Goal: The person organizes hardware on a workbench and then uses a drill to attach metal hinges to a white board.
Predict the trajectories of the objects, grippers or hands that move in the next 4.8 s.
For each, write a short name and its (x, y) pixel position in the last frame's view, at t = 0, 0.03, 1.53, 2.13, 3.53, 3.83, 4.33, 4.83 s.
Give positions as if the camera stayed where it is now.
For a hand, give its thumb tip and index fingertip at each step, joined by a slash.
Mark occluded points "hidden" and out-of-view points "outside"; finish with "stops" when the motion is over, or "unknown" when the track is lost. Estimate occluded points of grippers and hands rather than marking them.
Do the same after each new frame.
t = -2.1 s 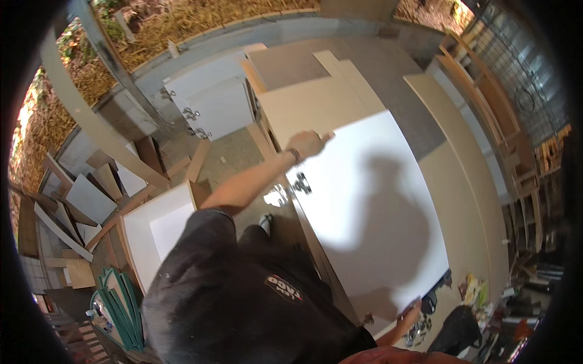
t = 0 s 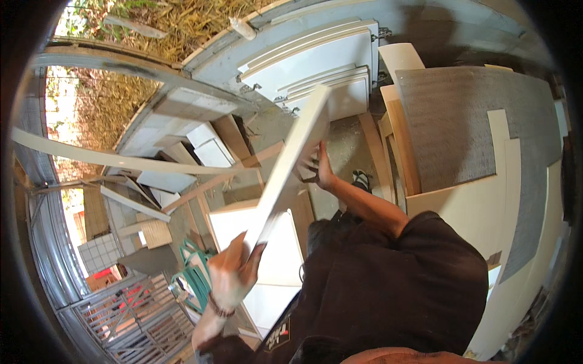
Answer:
white cabinet door with metal hinges: (291, 164) (294, 160) (325, 100) (327, 94) (310, 80) (314, 83) (319, 88) (309, 106)
left hand: (257, 252)/(243, 238) (262, 242)/(249, 227) (317, 110)/(318, 106) (320, 102)/(321, 99) (293, 89)/(294, 84) (290, 88)/(290, 79) (283, 172)/(276, 168) (275, 172)/(272, 171)
right hand: (323, 143)/(313, 149) (324, 141)/(314, 147) (337, 97)/(337, 102) (340, 91)/(339, 98) (326, 78)/(326, 67) (338, 83)/(336, 77) (326, 86)/(327, 84) (332, 108)/(329, 107)

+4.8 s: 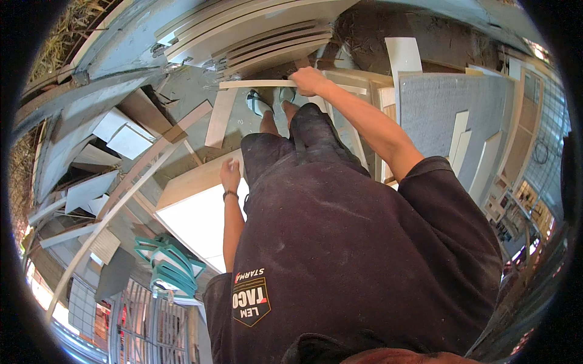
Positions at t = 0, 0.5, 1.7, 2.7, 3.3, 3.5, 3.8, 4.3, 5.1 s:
white cabinet door with metal hinges: (271, 84) (292, 96) (341, 112) (342, 112) (341, 115) (341, 115) (338, 116) (341, 115) (334, 115)
left hand: (237, 162)/(231, 159) (222, 154)/(218, 152) (241, 177)/(237, 175) (238, 176)/(233, 174) (237, 177)/(232, 175) (240, 179)/(235, 177) (241, 181)/(236, 179) (241, 176)/(236, 174) (250, 183)/(245, 181)
right hand: (303, 89)/(296, 85) (325, 112)/(322, 102) (355, 124)/(357, 118) (357, 130)/(368, 127) (351, 127)/(358, 117) (353, 126)/(358, 119) (351, 129)/(354, 120) (356, 122)/(364, 116) (349, 124)/(359, 118)

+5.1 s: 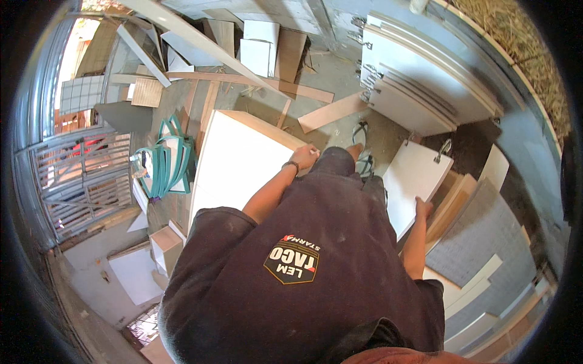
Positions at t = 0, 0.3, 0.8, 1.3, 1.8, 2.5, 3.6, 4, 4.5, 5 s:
white cabinet door with metal hinges: (412, 182) (412, 178) (391, 162) (368, 162) (354, 137) (350, 135) (350, 174) (353, 210) (353, 230) (350, 231)
small white offcut board: (261, 33) (261, 33) (261, 33) (261, 33) (261, 33) (265, 33) (308, 58) (340, 110) (367, 141) (390, 152)
left hand: (318, 154)/(315, 150) (306, 158)/(302, 157) (301, 121)/(298, 118) (288, 60)/(285, 59) (275, 50)/(272, 43) (287, 26)/(270, 28) (302, 47)/(299, 49) (345, 105)/(343, 101) (371, 158)/(375, 142) (377, 168)/(389, 165)
right hand: (416, 197)/(424, 202) (413, 195)/(419, 197) (389, 200)/(397, 203) (364, 189)/(373, 184) (352, 148)/(362, 147) (349, 147)/(359, 147) (330, 222)/(342, 219) (323, 242)/(329, 246) (317, 258)/(321, 261) (313, 258)/(314, 262)

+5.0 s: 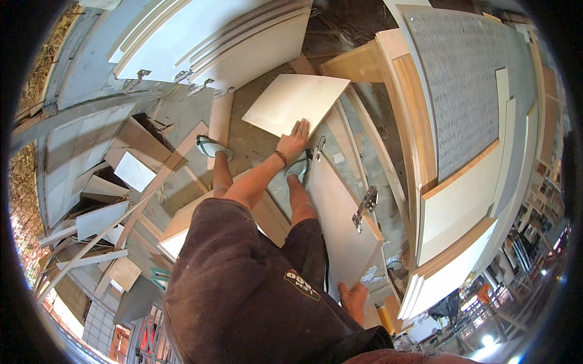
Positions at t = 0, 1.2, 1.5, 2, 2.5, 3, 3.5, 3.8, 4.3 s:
white cabinet door with metal hinges: (344, 223) (340, 229) (348, 218) (357, 213) (348, 150) (342, 111) (343, 105) (344, 103) (359, 113)
small white offcut board: (296, 105) (280, 109) (278, 115) stops
left hand: (299, 139)/(305, 122) (329, 122)/(331, 113) (326, 142)/(329, 120) (228, 158)/(215, 149) (216, 203)/(211, 199) (198, 229)/(197, 229) (174, 205)/(174, 203) (171, 197)/(172, 196) (165, 177)/(165, 173)
right hand: (341, 285)/(347, 282) (337, 289)/(346, 289) (347, 278)/(354, 278) (363, 251)/(369, 246) (366, 164)/(369, 154) (361, 119)/(361, 109) (375, 108)/(387, 99) (380, 121)/(389, 110) (367, 138)/(392, 123)

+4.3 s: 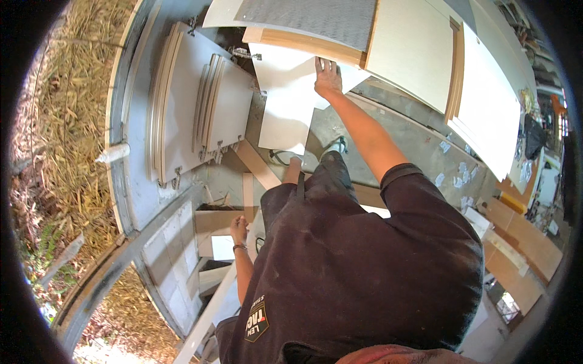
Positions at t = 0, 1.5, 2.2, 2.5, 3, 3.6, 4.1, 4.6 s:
white cabinet door with metal hinges: (298, 73) hidden hidden hidden hidden hidden hidden (450, 139)
white door panel with two round holes: (487, 102) (487, 102) (503, 113) (517, 115) (547, 133) hidden (530, 140) (510, 139)
left hand: (243, 215)/(242, 214) (480, 62)/(482, 51) (495, 61)/(486, 55) (528, 81)/(517, 65) unknown
right hand: (319, 78)/(319, 56) (483, 172)/(478, 171) (489, 146)/(477, 147) (483, 150)/(471, 150) (504, 168)/(503, 160) unknown

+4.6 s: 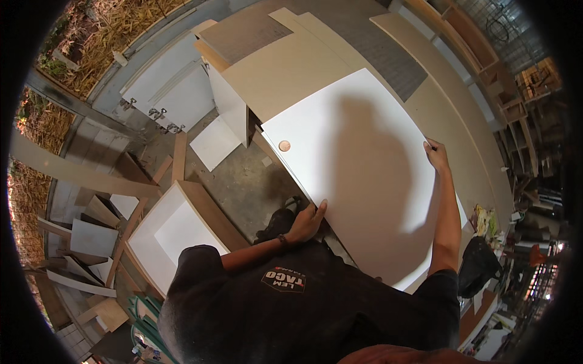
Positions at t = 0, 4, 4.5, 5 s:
white door panel with two round holes: (364, 173) (387, 186) stops
small metal hinge: hidden (426, 267) (415, 271) (408, 270)
left hand: (324, 204)/(318, 216) (510, 302)/(519, 279) (415, 273)/(418, 267) (414, 276)/(414, 273)
right hand: (424, 143)/(425, 138) (418, 269)/(422, 269) (415, 274)/(418, 271) (405, 272)/(404, 269)

